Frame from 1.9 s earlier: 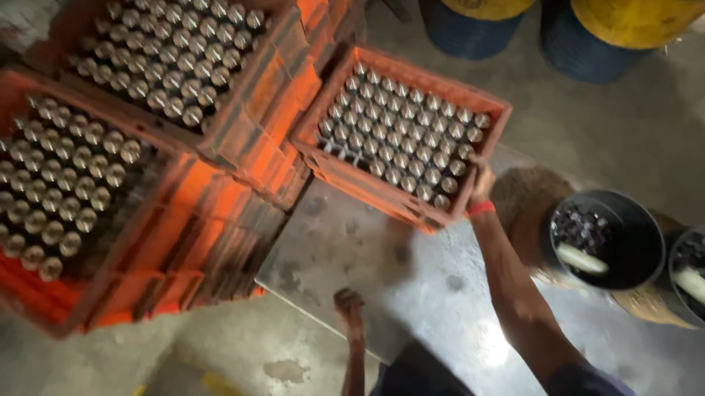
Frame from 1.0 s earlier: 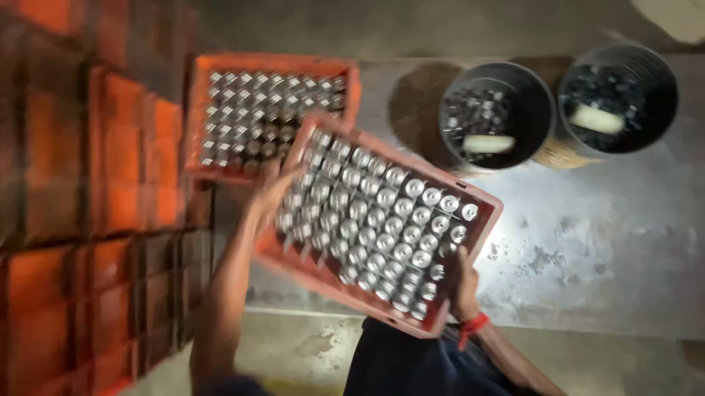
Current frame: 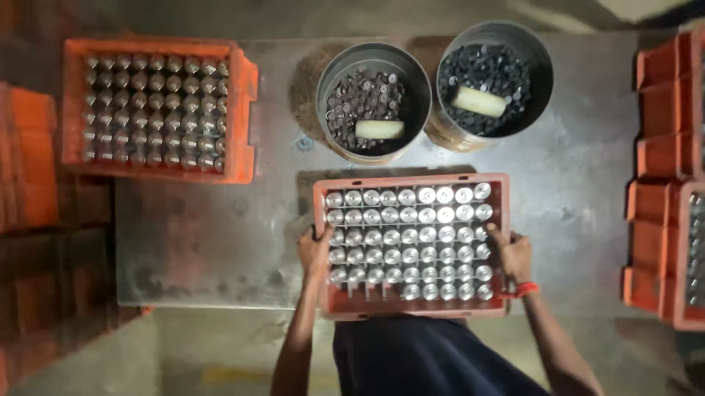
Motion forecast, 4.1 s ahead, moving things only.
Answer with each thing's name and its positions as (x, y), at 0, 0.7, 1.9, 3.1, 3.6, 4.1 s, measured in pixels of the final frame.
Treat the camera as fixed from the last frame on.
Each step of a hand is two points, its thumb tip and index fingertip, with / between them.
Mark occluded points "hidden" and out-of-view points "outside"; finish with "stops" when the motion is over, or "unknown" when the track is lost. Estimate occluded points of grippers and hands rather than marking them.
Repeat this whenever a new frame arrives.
handful of small black caps: hidden hidden hidden (322, 282) (351, 276) (334, 273)
left hand: (331, 225)/(326, 227) (332, 210)/(326, 214) (310, 222)/(305, 218) (310, 270)/(321, 264) (341, 259)/(346, 252) (322, 255)/(332, 248)
right hand: (488, 225)/(493, 236) (444, 103)/(447, 93) (476, 83)/(466, 99) (350, 269)/(347, 262) (351, 261)/(348, 255) (348, 240)/(346, 234)

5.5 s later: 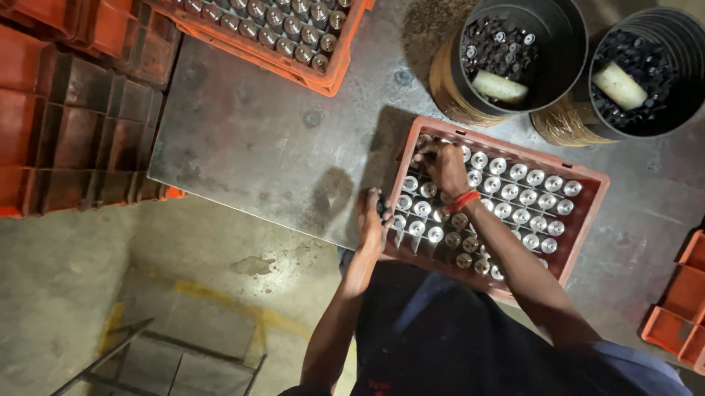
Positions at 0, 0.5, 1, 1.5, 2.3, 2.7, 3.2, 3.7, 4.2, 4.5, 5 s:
handful of small black caps: (381, 209) (393, 204) (390, 211) (389, 236) (400, 236) (404, 231) (402, 227) hidden hidden hidden hidden
left hand: (373, 190)/(381, 193) (389, 183)/(398, 189) (382, 191)/(396, 191) (380, 218)/(390, 221) (398, 218)/(405, 220) (409, 216)/(410, 208) (398, 210)/(406, 208) (415, 201)/(420, 197) (409, 197)/(417, 186) (414, 192)/(407, 186) (413, 201)/(417, 186)
right hand: (419, 158)/(420, 152) (426, 167)/(428, 157) (428, 156)/(428, 137) (423, 234)/(418, 220) (427, 221)/(427, 212) (424, 210)/(422, 199) (438, 200)/(427, 184) (434, 195)/(433, 188) (433, 182)/(434, 165) (450, 177)/(447, 163) (447, 167)/(447, 151)

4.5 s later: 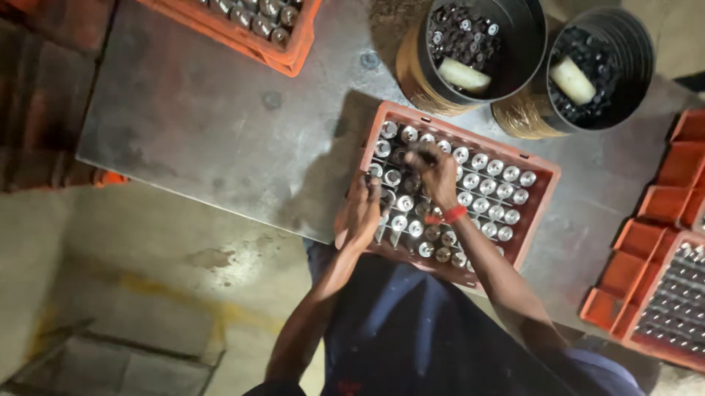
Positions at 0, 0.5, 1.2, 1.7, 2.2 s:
left hand: (377, 179)/(370, 173) (376, 188)/(380, 173) (387, 190)/(381, 182) (371, 185)/(368, 180) (345, 217)/(338, 212)
right hand: (412, 164)/(410, 150) (410, 155)/(410, 138) (386, 239)/(384, 222) (547, 91)/(545, 91) (533, 83)/(533, 78)

